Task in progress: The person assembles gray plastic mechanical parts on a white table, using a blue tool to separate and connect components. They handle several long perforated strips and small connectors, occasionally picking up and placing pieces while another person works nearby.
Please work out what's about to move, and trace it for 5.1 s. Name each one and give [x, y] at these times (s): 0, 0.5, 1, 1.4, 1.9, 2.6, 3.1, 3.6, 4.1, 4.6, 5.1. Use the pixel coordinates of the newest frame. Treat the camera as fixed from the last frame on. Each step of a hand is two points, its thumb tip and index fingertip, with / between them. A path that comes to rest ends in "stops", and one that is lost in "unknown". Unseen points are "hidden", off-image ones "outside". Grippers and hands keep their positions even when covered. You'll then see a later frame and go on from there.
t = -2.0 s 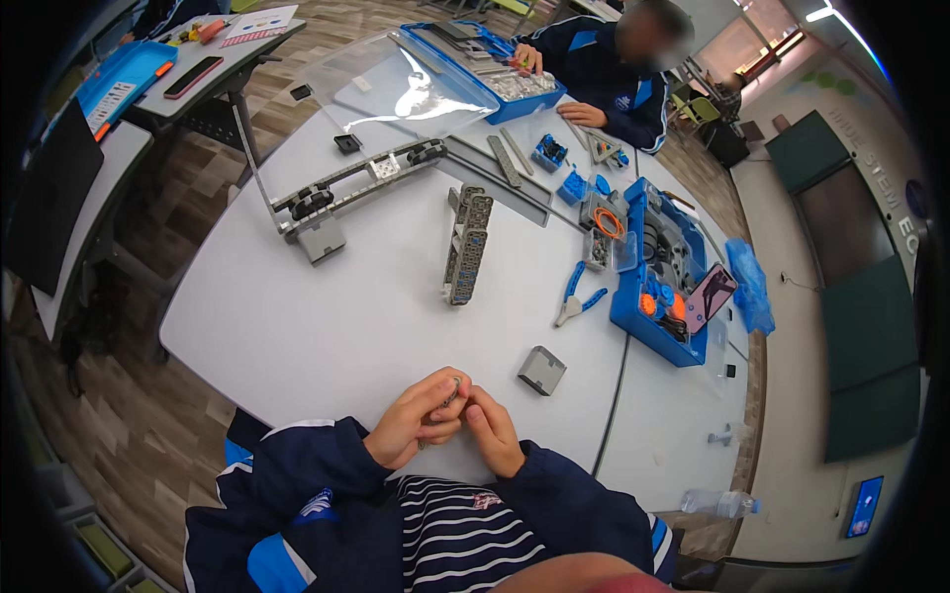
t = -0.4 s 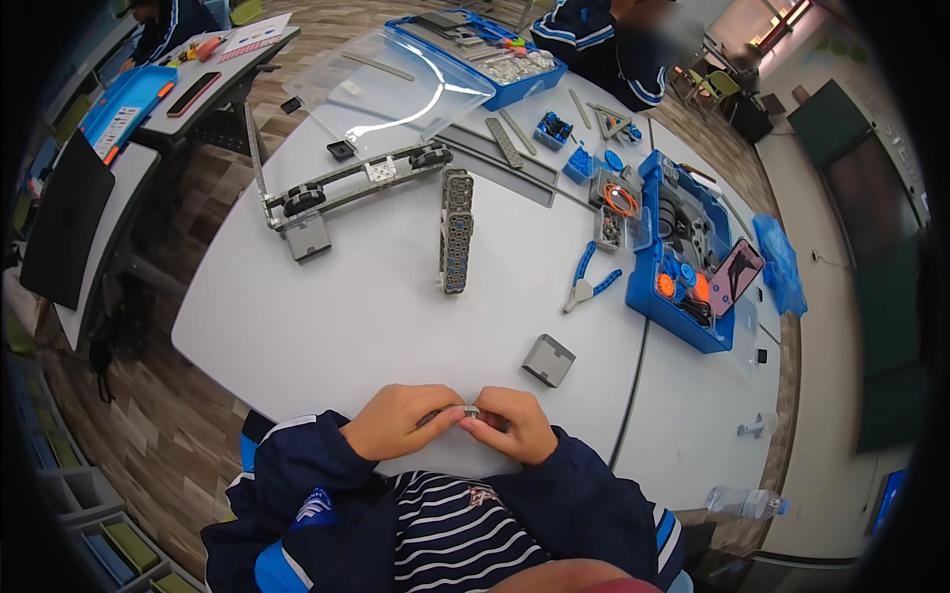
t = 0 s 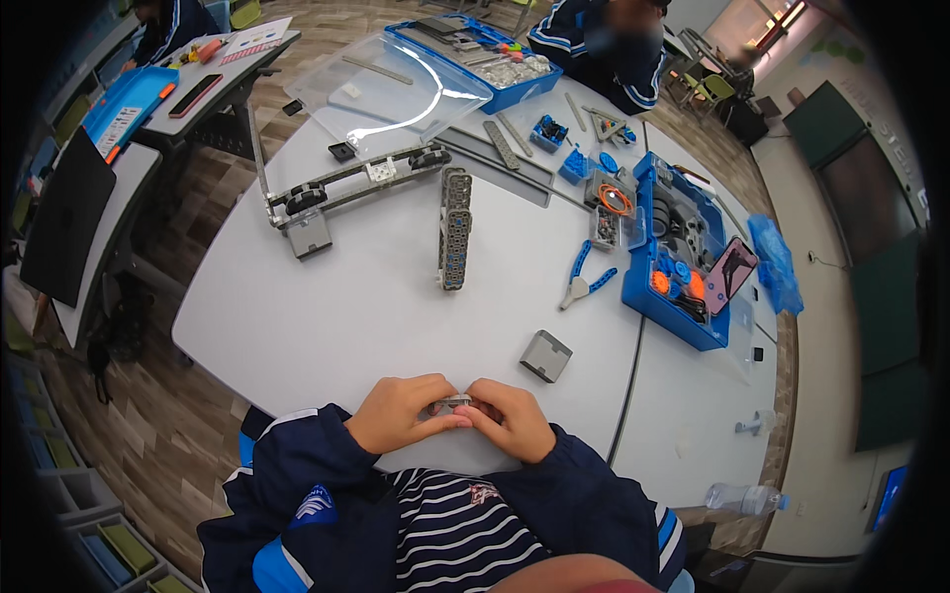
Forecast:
thin gray strip with pins: [451, 402] [439, 404] [433, 392] [449, 398] [439, 397] [435, 399] [435, 399] [437, 391] [443, 383] stops
left hand: [465, 425]/[452, 401] [461, 423]/[451, 404] [432, 406]/[430, 399] [443, 415]/[449, 402] [449, 420]/[440, 401] [447, 418]/[420, 405] [445, 417]/[419, 409] [443, 406]/[434, 398] [447, 404]/[443, 384] [441, 402]/[450, 379] [440, 400]/[456, 373]
right hand: [461, 411]/[472, 409] [457, 403]/[469, 406] [443, 399]/[438, 403] [464, 385]/[459, 392] [459, 401]/[454, 400] [460, 409]/[458, 408] [461, 406]/[462, 410] [459, 395]/[454, 398] [466, 383]/[469, 389] [460, 386]/[462, 390] [450, 392]/[450, 386]

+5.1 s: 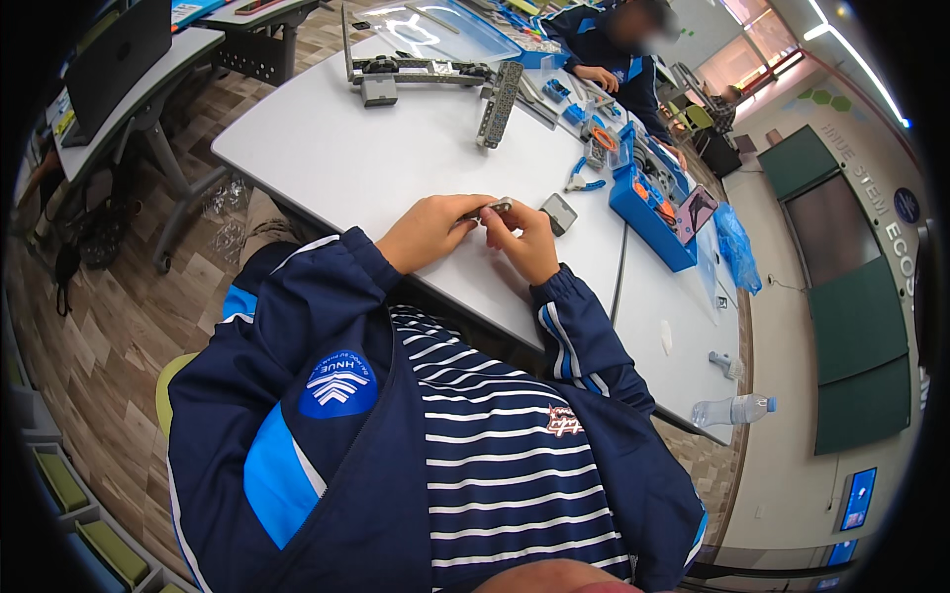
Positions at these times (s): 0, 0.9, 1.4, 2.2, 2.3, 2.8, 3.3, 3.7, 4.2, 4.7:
thin gray strip with pins: [484, 209] [525, 128] [507, 121] [508, 127] [507, 127] [509, 129] [509, 127] hidden hidden hidden
gray perforated beam assembly: [499, 104] [499, 104] [502, 100] [505, 105] [505, 105] [506, 106] [511, 107] [511, 104] [512, 106] [509, 126]
left hand: [473, 225]/[493, 198] [482, 117]/[477, 105] [493, 127]/[488, 120] [496, 129]/[494, 121] [497, 131]/[495, 122] [495, 135]/[496, 118] [502, 146]/[497, 122] [506, 144]/[497, 121] [503, 146]/[495, 121] [484, 147]/[500, 124]
right hand: [486, 212]/[482, 217] [519, 126]/[514, 134] [511, 121]/[504, 122] [514, 126]/[507, 121] [514, 126]/[508, 121] [517, 127]/[511, 121] [515, 127]/[513, 121] [513, 127]/[511, 117] [505, 131]/[508, 119] [512, 137]/[510, 132]

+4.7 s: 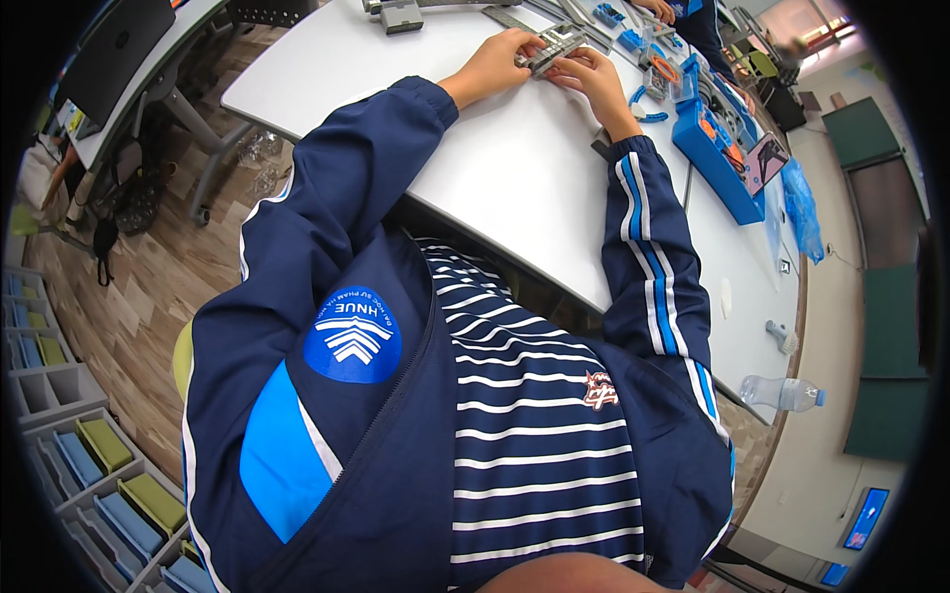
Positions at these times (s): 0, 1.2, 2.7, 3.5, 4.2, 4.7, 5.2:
gray perforated beam assembly: [554, 46] [548, 25] [549, 24] [553, 31] [554, 36] [551, 36] [547, 37]
left hand: [528, 70]/[544, 45] [548, 66]/[539, 45] [550, 65]/[538, 42] [547, 69]/[547, 51] [552, 59]/[554, 55] [551, 61]/[552, 53] [547, 49]/[550, 48]
right hand: [559, 58]/[557, 54] [551, 46]/[554, 45] [551, 46]/[553, 45] [565, 42]/[566, 24] [557, 43]/outside [552, 44]/[558, 22] [568, 38]/[563, 35]

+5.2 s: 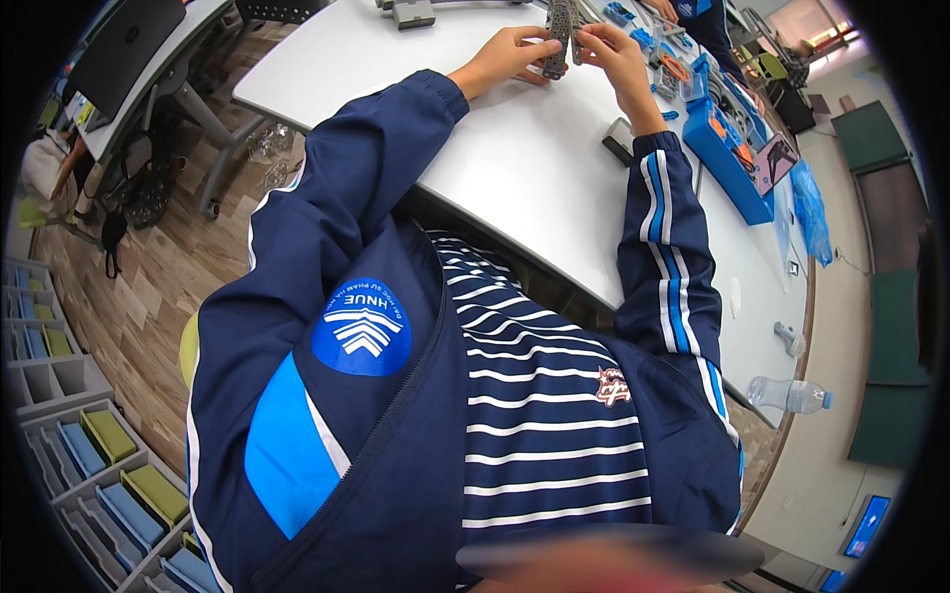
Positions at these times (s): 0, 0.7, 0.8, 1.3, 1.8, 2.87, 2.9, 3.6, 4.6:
thin gray strip with pins: [576, 43] hidden hidden hidden hidden hidden hidden [566, 56] [559, 58]
right hand: [579, 35]/[574, 32] [566, 40]/[562, 38] [565, 41]/[562, 38] [565, 40]/[562, 35] [568, 43]/[566, 39] [567, 40]/[569, 37] [568, 39]/[570, 37] [566, 46]/[569, 44] [558, 43]/[567, 37]

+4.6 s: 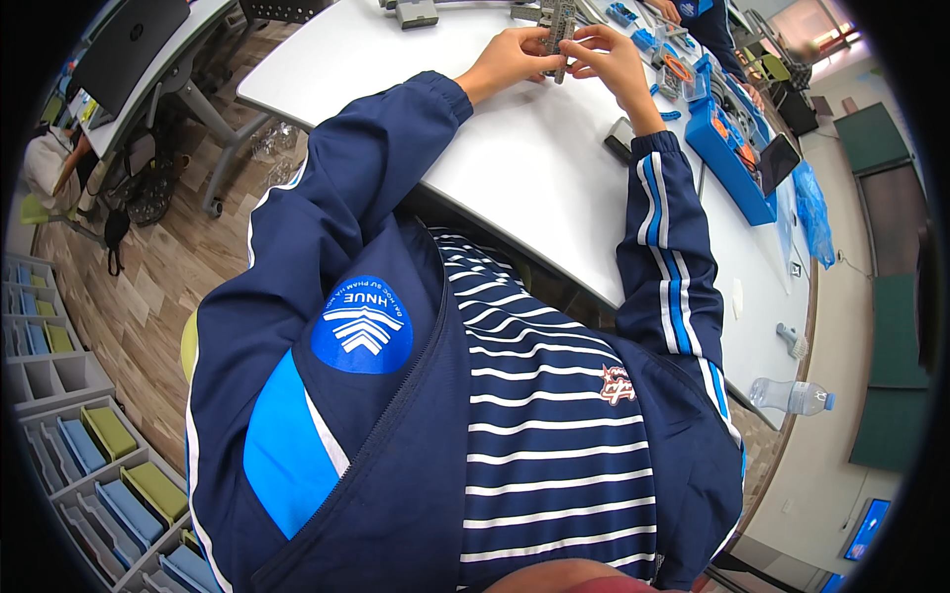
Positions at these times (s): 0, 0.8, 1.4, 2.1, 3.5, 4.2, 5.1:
thin gray strip with pins: [563, 58] [556, 59] [578, 93] stops
gray perforated beam assembly: [558, 33] [557, 30] [521, 14] [454, 41] [471, 45] [486, 47] [451, 54]
left hand: [566, 62]/[557, 37] [552, 53]/[556, 36] [521, 27]/[520, 33] [451, 72]/[449, 70] [468, 76]/[467, 71] [479, 86]/[477, 76] [464, 67]/[453, 68]
right hand: [562, 44]/[570, 37] [563, 37]/[564, 40] [555, 56]/[554, 67] [547, 81]/[544, 69] [571, 65]/[566, 59] [561, 46]/[558, 49] [490, 83]/[524, 84]

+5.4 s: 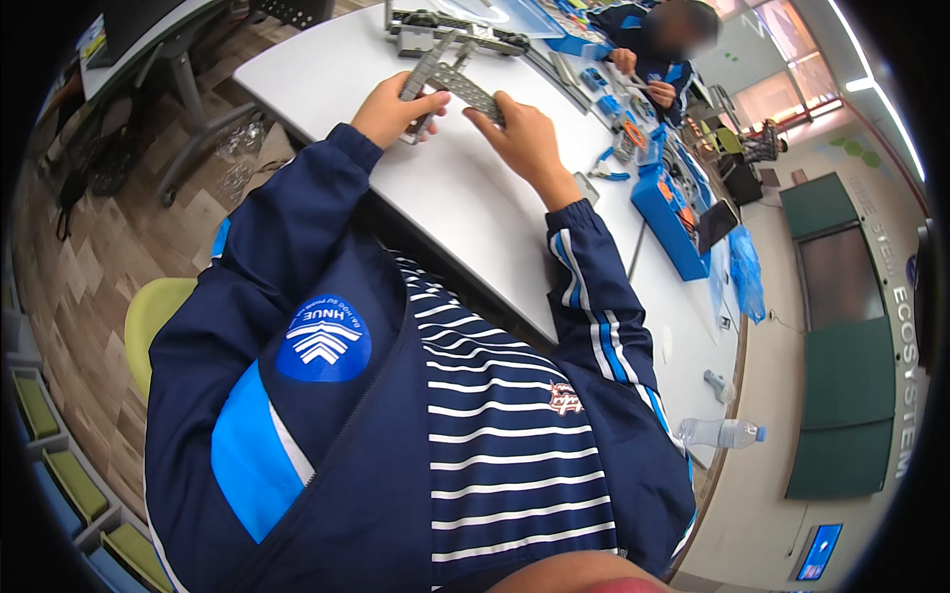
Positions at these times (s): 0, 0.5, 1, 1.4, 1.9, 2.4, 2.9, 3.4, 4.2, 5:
gray perforated beam assembly: [436, 80] [456, 121] [463, 122] [485, 134] [492, 150] [499, 147] [504, 141] [496, 167] [498, 164] [514, 156]
left hand: [448, 96]/[437, 96] [462, 141]/[456, 132] [466, 146]/[456, 141] [498, 122]/[482, 140] [526, 127]/[500, 164] [526, 119]/[510, 154] [533, 122]/[507, 136] [508, 162]/[493, 156] [513, 138]/[501, 155] [539, 144]/[512, 140]
right hand: [465, 115]/[497, 118] [471, 142]/[474, 160] [485, 132]/[494, 166] [503, 147]/[490, 171] [508, 156]/[484, 178] [511, 155]/[488, 184] [511, 152]/[500, 154] [496, 179]/[499, 172] [530, 157]/[512, 164] [476, 208]/[471, 192]

